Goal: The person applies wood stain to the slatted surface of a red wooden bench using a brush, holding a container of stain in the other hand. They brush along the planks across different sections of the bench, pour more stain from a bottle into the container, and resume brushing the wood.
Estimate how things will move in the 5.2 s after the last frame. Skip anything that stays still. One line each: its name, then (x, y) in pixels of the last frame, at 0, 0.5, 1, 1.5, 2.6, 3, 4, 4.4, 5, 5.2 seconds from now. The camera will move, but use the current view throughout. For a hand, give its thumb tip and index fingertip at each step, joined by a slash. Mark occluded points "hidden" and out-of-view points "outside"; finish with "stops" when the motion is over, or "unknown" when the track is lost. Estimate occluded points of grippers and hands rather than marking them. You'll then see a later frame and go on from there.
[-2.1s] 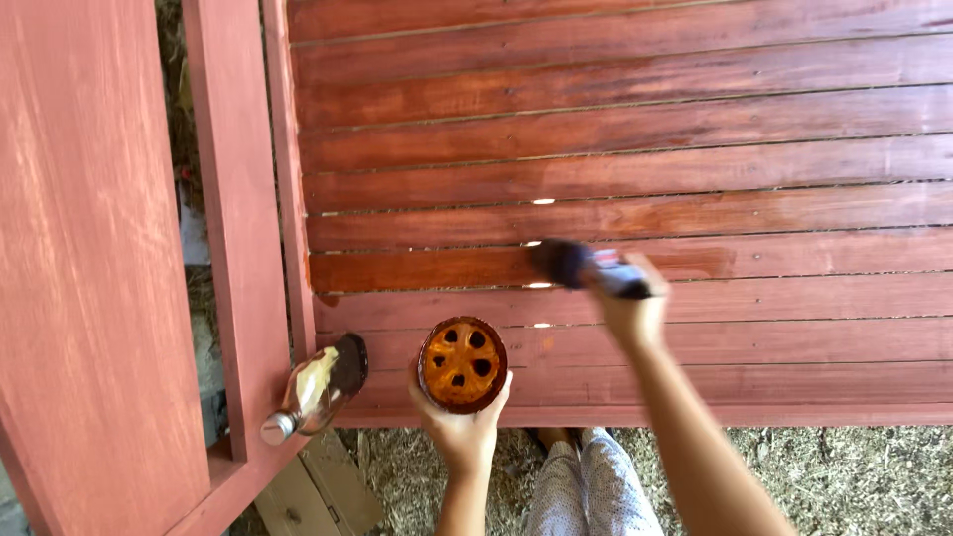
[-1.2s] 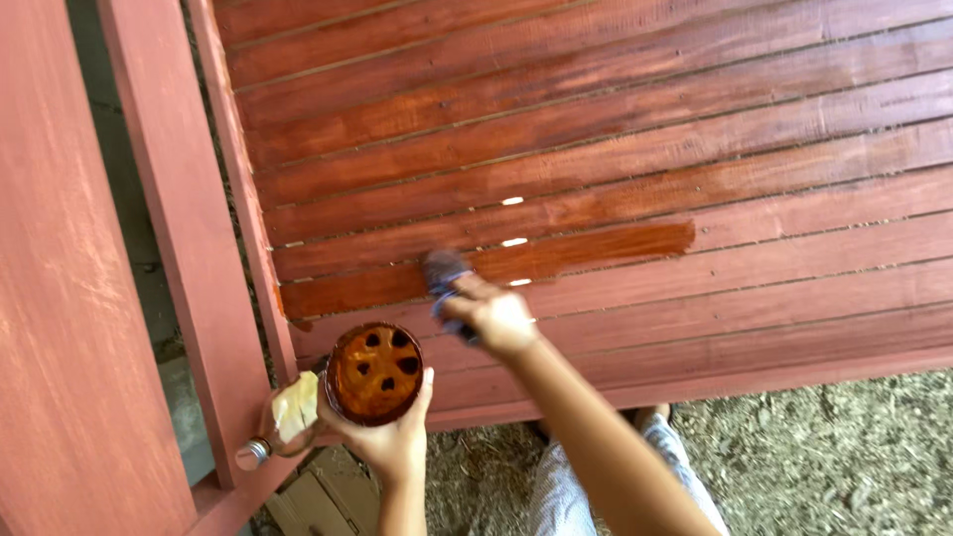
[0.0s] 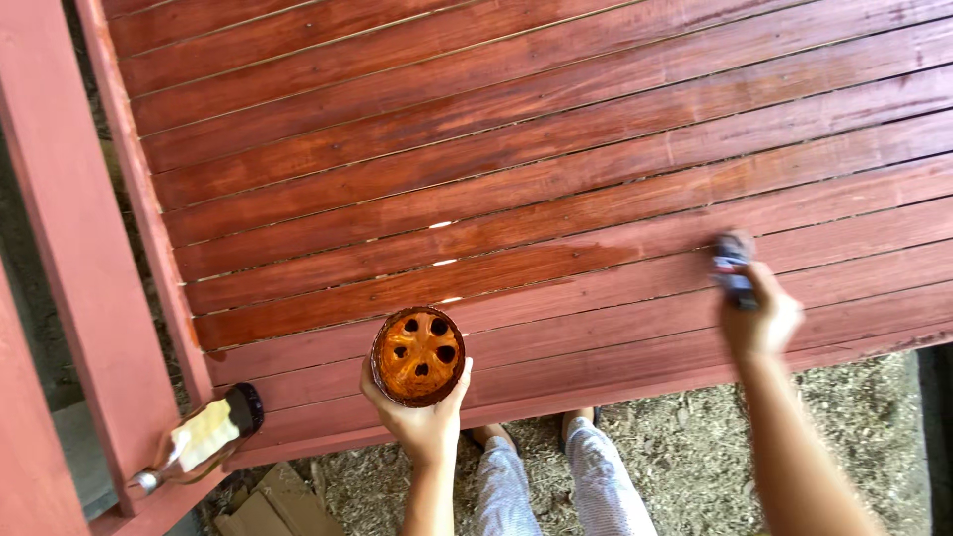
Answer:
round plastic stain container: (417, 357) (459, 337) (435, 331) (512, 291) (575, 240) (596, 226) (711, 241) (751, 269) (680, 259) (680, 253)
paintbrush with wrapped handle: (734, 270) (629, 265) (487, 292) (685, 251) (771, 258) (602, 290) (792, 244) (819, 259) (886, 226) outside
left hand: (464, 364)/(371, 355) (506, 347)/(416, 330) (487, 334)/(389, 332) (556, 307)/(473, 273) (609, 273)/(539, 208) (636, 259)/(561, 194) (728, 275)/(686, 205) (755, 285)/(748, 228) (689, 292)/(658, 229) (694, 283)/(653, 220)
right hand: (724, 270)/(733, 269) (630, 282)/(624, 270) (493, 312)/(486, 302) (681, 269)/(680, 259) (745, 278)/(751, 258) (601, 298)/(595, 278) (778, 241)/(795, 243) (804, 268)/(823, 255) (876, 234)/(901, 234) outside

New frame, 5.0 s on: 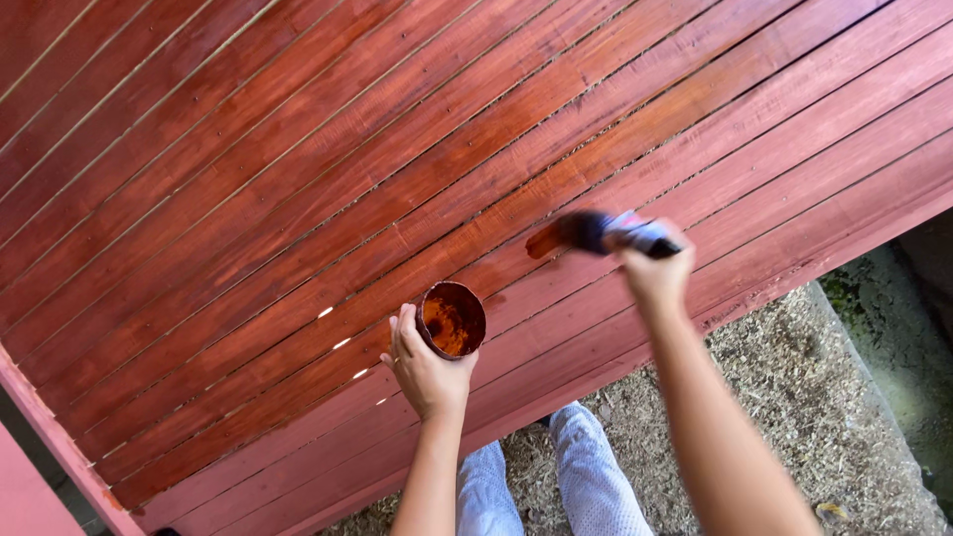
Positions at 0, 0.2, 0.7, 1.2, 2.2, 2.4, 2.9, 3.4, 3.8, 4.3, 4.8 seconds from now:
round plastic stain container: (450, 322) (431, 325) (392, 317) (436, 305) (570, 251) (558, 263) (541, 281) (501, 315) (424, 369) (390, 380) (374, 376)
paintbrush with wrapped handle: (614, 234) (749, 162) (537, 259) (641, 198) (739, 154) (649, 212) (666, 217) (749, 157) (538, 250) (480, 280) (591, 265)
left hand: (476, 343)/(411, 308) (463, 342)/(386, 313) (431, 331)/(347, 308) (469, 326)/(391, 286) (618, 250)/(530, 251) (609, 262)/(520, 267) (590, 277)/(502, 287) (548, 309)/(464, 325) (471, 356)/(390, 382) (433, 365)/(354, 395) (418, 359)/(339, 391)
right hand: (611, 242)/(626, 238) (726, 167)/(744, 166) (530, 264)/(541, 256) (631, 200)/(650, 193) (748, 176)/(737, 162) (679, 229)/(667, 222) (681, 228)/(672, 220) (749, 174)/(734, 167) (565, 256)/(546, 258) (496, 286)/(479, 286) (607, 284)/(579, 283)

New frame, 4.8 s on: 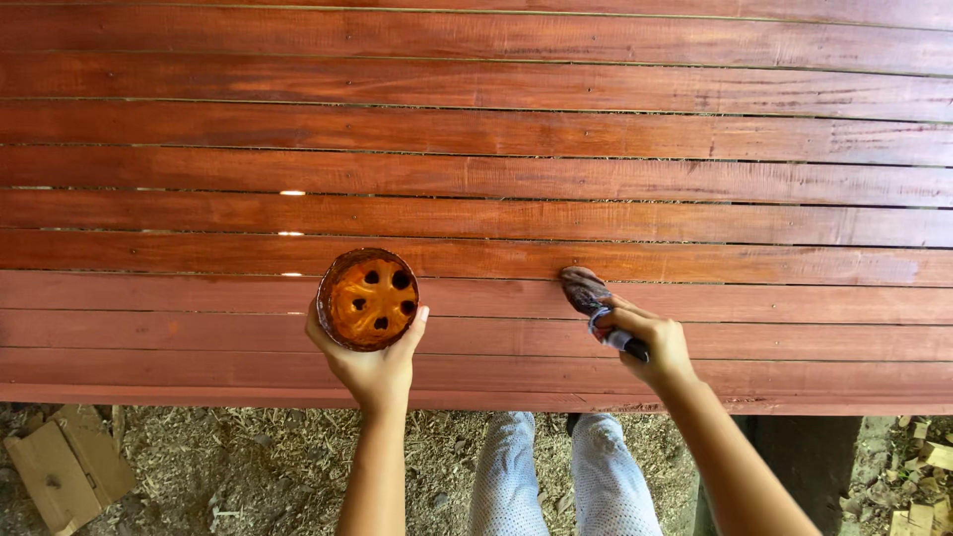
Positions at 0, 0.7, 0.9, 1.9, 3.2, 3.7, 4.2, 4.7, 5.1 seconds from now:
round plastic stain container: (366, 299) (393, 330) (482, 339) (760, 322) (775, 266) (816, 242) (924, 280) (951, 293) outside
paintbrush with wrapped handle: (602, 314) (538, 291) (632, 286) (913, 296) (827, 309) (798, 312) outside outside outside
left hand: (418, 308)/(322, 293) (448, 332)/(340, 332) (535, 344)/(440, 337) (793, 344)/(730, 304) (797, 299)/(755, 237) (833, 277)/(800, 219) (919, 316)/(927, 240) (934, 325)/outside (942, 333)/outside
right hand: (603, 337)/(584, 323) (556, 312)/(538, 307) (649, 308)/(632, 304) (912, 304)/(913, 288) (832, 322)/(821, 299) (795, 333)/(798, 319) outside outside outside

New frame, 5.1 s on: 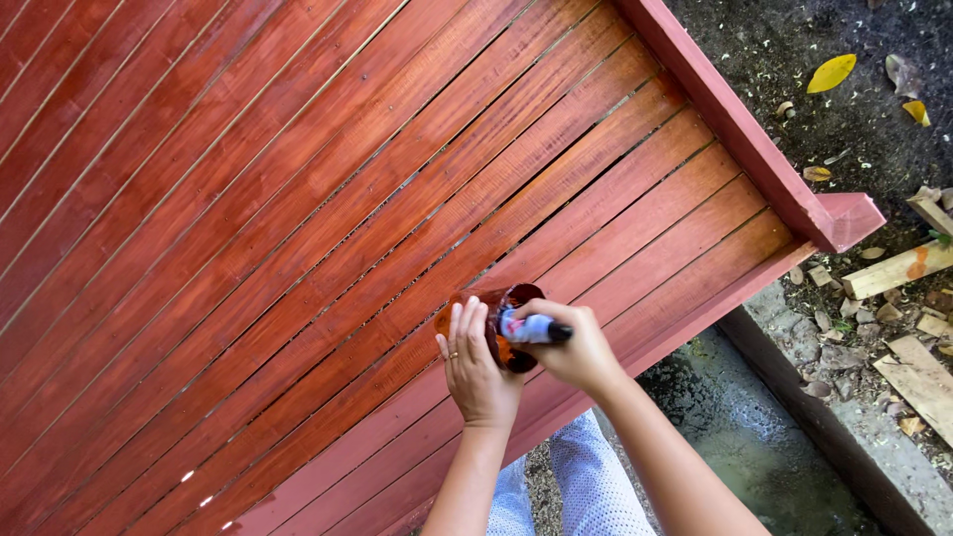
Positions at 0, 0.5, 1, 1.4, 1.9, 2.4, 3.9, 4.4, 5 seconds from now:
round plastic stain container: (503, 328) (469, 314) (416, 319) (403, 334) (385, 345) (369, 346) (487, 287) (505, 271) (550, 270)
paintbrush with wrapped handle: (524, 328) (673, 202) (502, 321) (539, 281) (538, 300) (450, 376) (605, 232) (611, 228) (683, 156)
left hand: (520, 340)/(477, 302) (495, 337)/(429, 298) (454, 331)/(369, 312) (444, 342)/(358, 328) (426, 352)/(341, 341) (411, 353)/(323, 345) (525, 310)/(444, 265) (544, 296)/(466, 245) (583, 301)/(510, 239)
right hand: (526, 337)/(524, 311) (655, 203)/(671, 199) (507, 339)/(502, 331) (540, 305)/(531, 299) (538, 331)/(528, 320) (460, 397)/(445, 392) (596, 255)/(589, 248) (618, 252)/(604, 243) (677, 174)/(671, 151)

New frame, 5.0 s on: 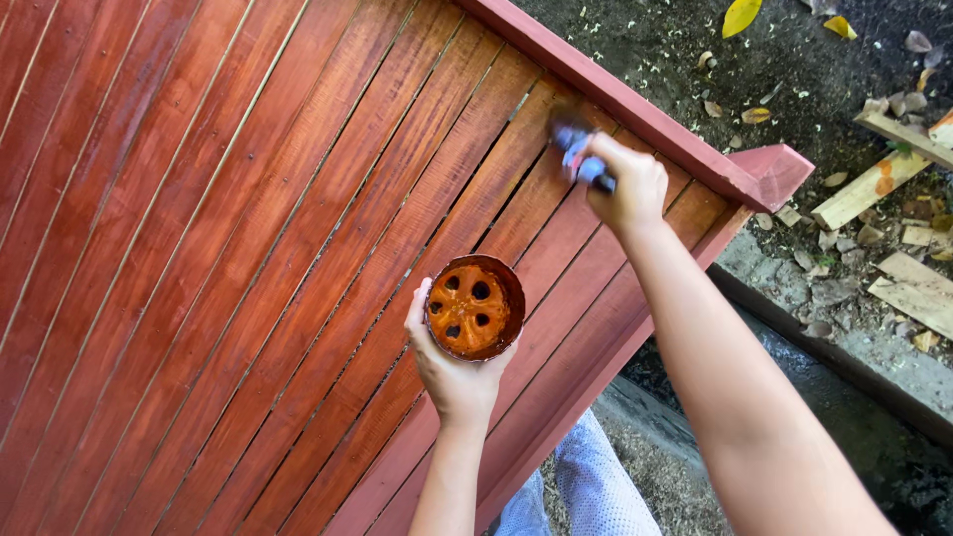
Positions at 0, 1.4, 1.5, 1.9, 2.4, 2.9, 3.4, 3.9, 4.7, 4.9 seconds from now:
round plastic stain container: (474, 308) (500, 290) (503, 281) (531, 275) (482, 251) (487, 290) (473, 300) (467, 304) (323, 444) outside
paintbrush with wrapped handle: (579, 153) (574, 209) (589, 226) (552, 280) (602, 234) (568, 176) (609, 171) (561, 203) (406, 377) (366, 448)
left hand: (517, 329)/(422, 289) (532, 315)/(451, 260) (533, 308)/(454, 253) (545, 292)/(504, 239) (510, 282)/(443, 227) (515, 317)/(441, 266) (506, 324)/(422, 277) (502, 325)/(410, 291) (369, 452)/(269, 450) outside
right hand: (581, 172)/(564, 153) (573, 214)/(570, 198) (579, 235)/(588, 216) (556, 300)/(551, 272) (590, 253)/(596, 226) (552, 185)/(551, 177) (599, 167)/(591, 149) (562, 211)/(553, 199) (409, 389)/(403, 374) (356, 457)/(369, 442)

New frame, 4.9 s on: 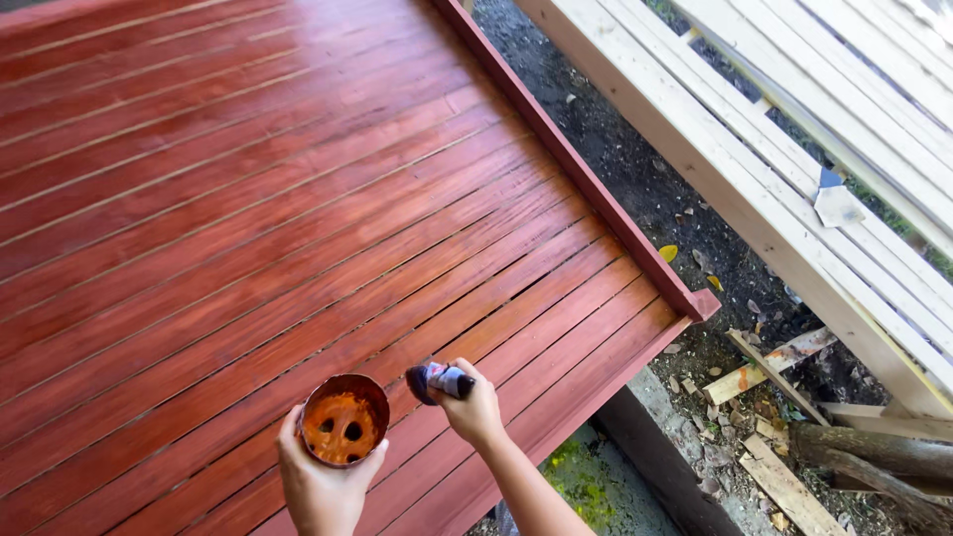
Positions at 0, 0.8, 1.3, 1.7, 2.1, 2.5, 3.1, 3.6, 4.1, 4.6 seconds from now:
round plastic stain container: (343, 421) outside (242, 512) outside outside outside outside (509, 318) (538, 315) (541, 304)
paintbrush with wrapped handle: (439, 381) (399, 431) (451, 304) (271, 318) outside outside outside (634, 345) (604, 298) (591, 302)
left hand: (383, 439)/(299, 407) outside (336, 510)/outside outside unknown
right hand: (428, 387)/(443, 378) (391, 431)/(397, 413) (448, 293)/(442, 275) (279, 318)/(278, 288) outside unknown

